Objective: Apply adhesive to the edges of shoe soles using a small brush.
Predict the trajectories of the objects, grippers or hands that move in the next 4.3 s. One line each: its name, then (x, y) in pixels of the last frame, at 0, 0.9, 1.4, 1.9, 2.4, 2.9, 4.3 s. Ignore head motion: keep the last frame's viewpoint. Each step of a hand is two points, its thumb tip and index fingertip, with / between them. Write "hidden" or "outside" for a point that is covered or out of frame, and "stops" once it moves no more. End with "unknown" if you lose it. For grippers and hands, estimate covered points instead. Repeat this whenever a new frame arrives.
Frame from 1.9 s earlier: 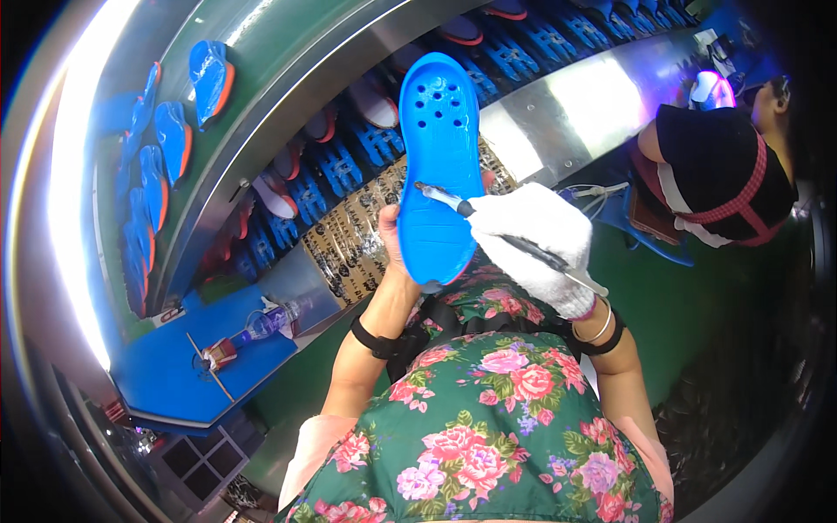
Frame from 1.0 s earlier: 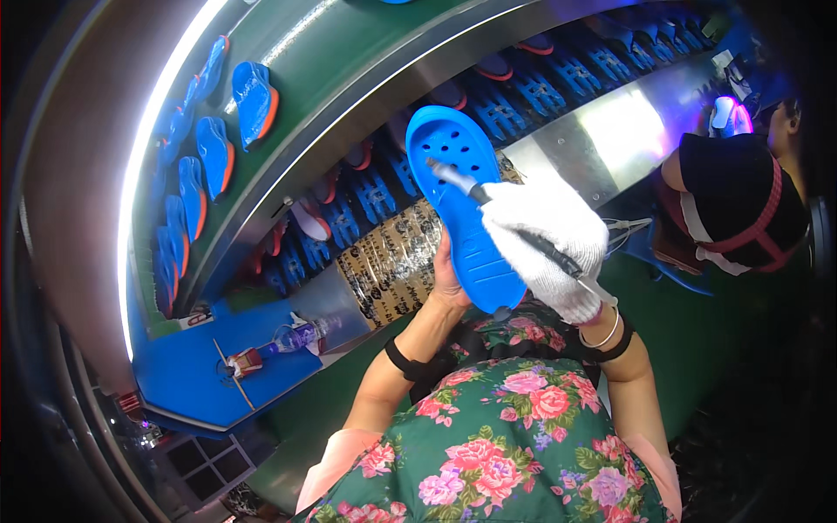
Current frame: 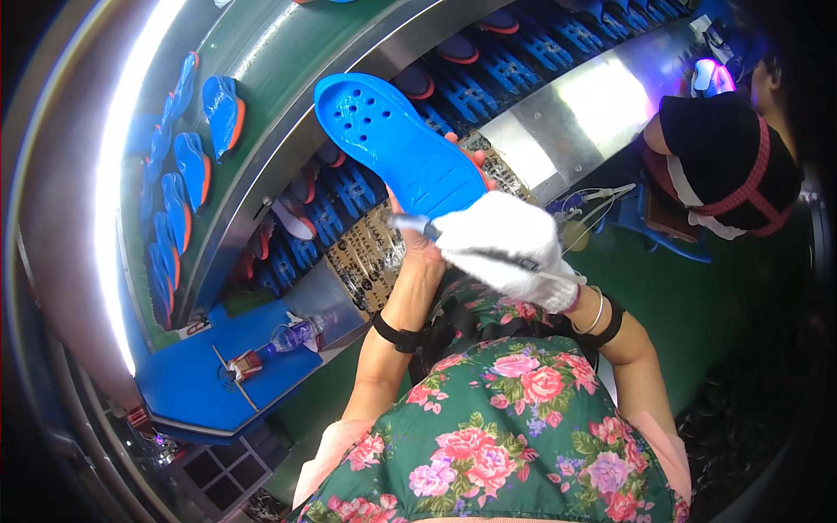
small adhesive brush: (434, 233) (449, 264) (447, 280) (454, 281) (440, 277) (471, 199) (495, 200)
blue shoe sole with orange edge: (403, 150) (403, 156) (421, 158) (467, 170) (449, 158) (454, 161) (266, 56)
left hand: (371, 181)/(453, 138) (356, 173)/(446, 146) (365, 164)/(450, 146) (395, 161)/(465, 161) (383, 161)/(460, 146) (403, 162)/(469, 154) (252, 100)/(305, 62)
right hand: (460, 247)/(451, 229) (468, 291)/(456, 282) (471, 297)/(463, 286) (482, 304)/(464, 291) (467, 298)/(458, 288) (494, 217)/(488, 202) (513, 205)/(508, 190)

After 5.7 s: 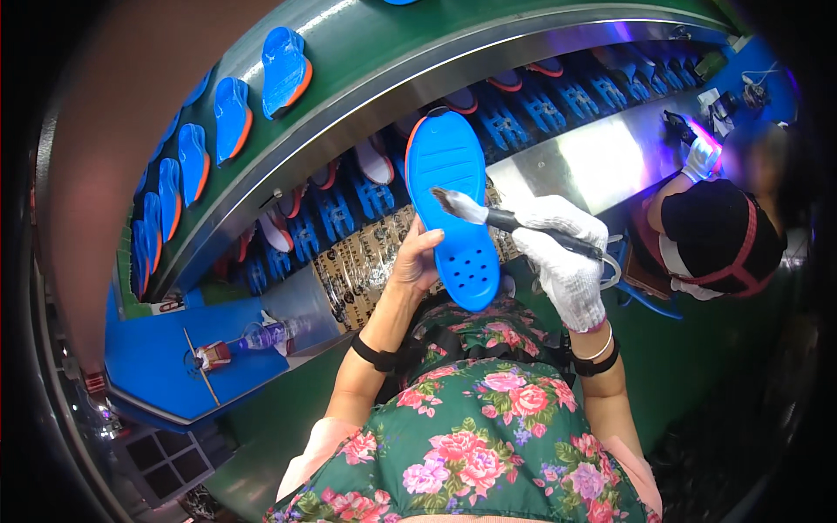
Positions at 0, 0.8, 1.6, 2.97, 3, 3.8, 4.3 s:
small adhesive brush: (498, 218) (455, 217) (442, 258) (449, 316) (452, 310) (458, 304) (481, 285)
blue shoe sole with orange edge: (451, 209) (462, 231) (435, 231) (404, 208) (405, 207) (480, 241) (479, 238)
left hand: (436, 227)/(449, 190) (398, 219)/(461, 202) (375, 227)/(428, 197) (337, 193)/(423, 167) (337, 189)/(426, 168) (465, 182)/(498, 225) (462, 172)/(497, 201)
right hand: (521, 239)/(521, 220) (476, 257)/(467, 231) (463, 279)/(461, 263) (471, 326)/(465, 313) (473, 323)/(467, 308) (474, 340)/(460, 333) (496, 290)/(491, 279)

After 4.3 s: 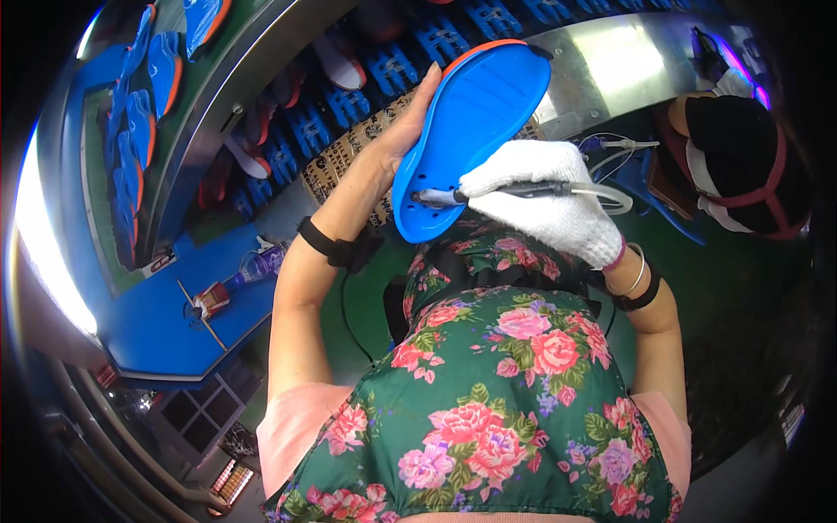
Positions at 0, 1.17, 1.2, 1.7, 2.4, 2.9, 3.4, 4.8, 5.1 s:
small adhesive brush: (460, 197) (484, 119) (478, 122) (485, 118) (489, 36) (516, 77) (483, 147) (467, 208) (478, 171)
blue shoe sole with orange edge: (464, 135) (460, 120) (454, 122) (431, 87) (459, 97) (467, 103) (448, 71) (421, 67) (450, 58)
left hand: (431, 57)/(486, 89) (448, 124)/(469, 125) (444, 127)/(467, 128) (387, 109)/(468, 80) (424, 123)/(475, 98) (429, 123)/(494, 105) (408, 100)/(506, 76) (350, 82)/(472, 57) (374, 66)/(479, 51)
right hand: (481, 204)/(473, 189) (499, 142)/(490, 125) (497, 146)/(488, 129) (505, 154)/(505, 136) (515, 124)/(498, 72) (528, 165)/(520, 123) (503, 197)/(498, 172) (495, 227)/(486, 212) (500, 212)/(488, 197)

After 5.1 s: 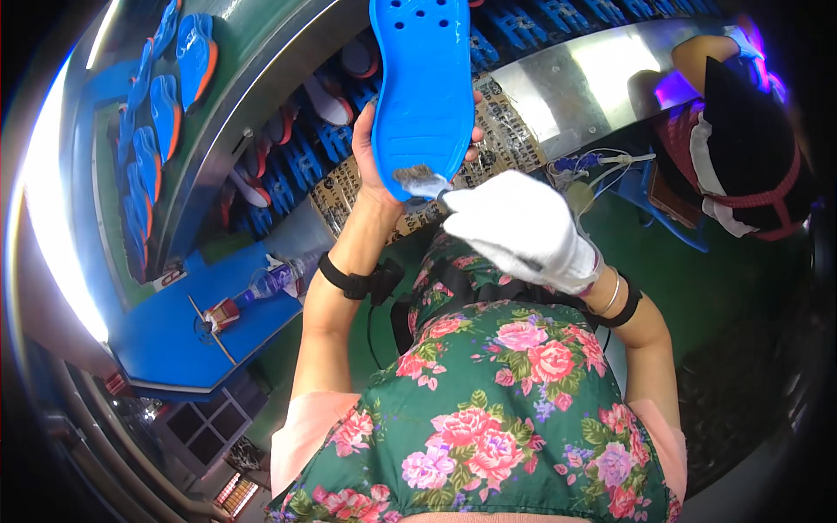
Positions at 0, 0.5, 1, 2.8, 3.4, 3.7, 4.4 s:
small adhesive brush: (446, 199) (458, 207) (465, 218) (473, 220) (504, 178) (513, 171) (547, 152)
blue shoe sole with orange edge: (422, 89) (466, 99) (480, 106) (428, 94) (223, 9) (210, 5) (210, 5)
left hand: (349, 104)/(451, 78) (379, 104)/(472, 96) (404, 100)/(481, 107) (364, 123)/(454, 100) (206, 37)/outside (212, 52)/outside outside
right hand: (470, 235)/(454, 223) (482, 249)/(465, 237) (489, 256)/(471, 247) (501, 231)/(488, 216) (524, 190)/(520, 172) (529, 182)/(526, 163) (557, 163)/(557, 150)

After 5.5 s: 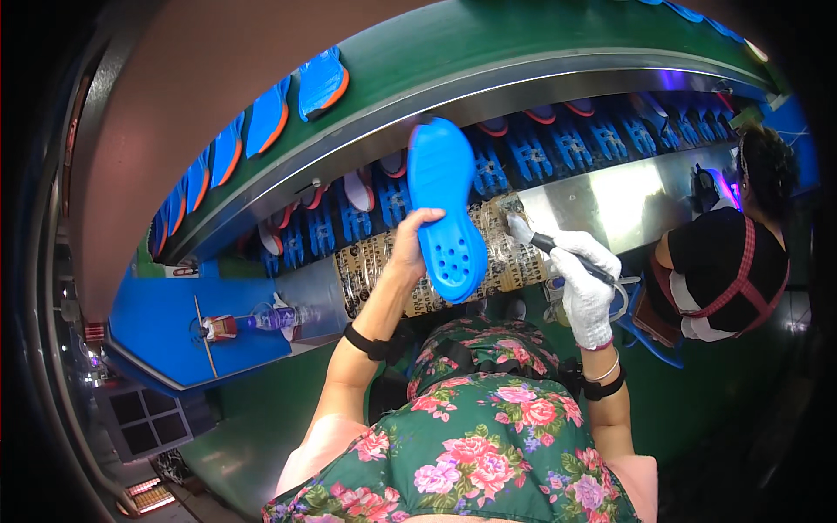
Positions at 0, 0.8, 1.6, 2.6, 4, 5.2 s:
small adhesive brush: (541, 242) (502, 174) (438, 194) (426, 258) (449, 288) (515, 268)
blue shoe sole with orange edge: (445, 209) (483, 243) (440, 216) (424, 187) (475, 207) (493, 248)
left hand: (438, 212)/(450, 203) (422, 219)/(489, 210) (389, 195)/(447, 190) (369, 178)/(453, 176) (418, 147)/(500, 190) (446, 243)/(491, 240)
right hand: (554, 255)/(554, 242) (509, 226)/(503, 200) (449, 235)/(443, 212) (441, 280)/(438, 265) (455, 322)/(448, 307) (527, 289)/(528, 275)

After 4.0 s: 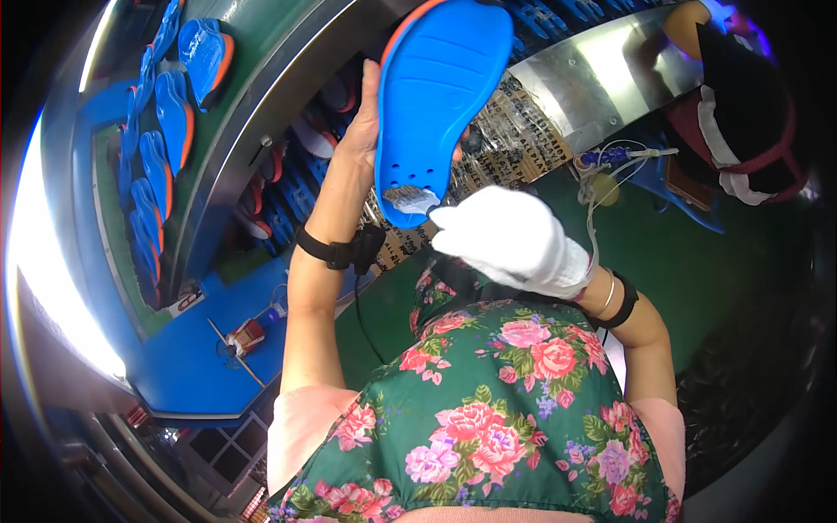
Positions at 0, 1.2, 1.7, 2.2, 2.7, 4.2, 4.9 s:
small adhesive brush: (437, 213) (510, 162) (514, 77) (505, 90) (530, 80) (570, 192) (545, 162)
blue shoe sole with orange edge: (432, 105) (476, 144) (478, 126) (475, 119) (467, 105) (483, 68) (523, 73)
left hand: (337, 65)/(459, 73) (420, 155)/(472, 134) (408, 156)/(491, 107) (437, 148)/(485, 111) (442, 113)/(488, 82) (425, 94)/(516, 52) (443, 69)/(523, 73)
right hand: (459, 250)/(443, 238) (534, 184)/(529, 168) (556, 128)/(547, 101) (543, 128)/(532, 95) (559, 129)/(552, 102) (587, 228)/(585, 214) (572, 205)/(567, 188)

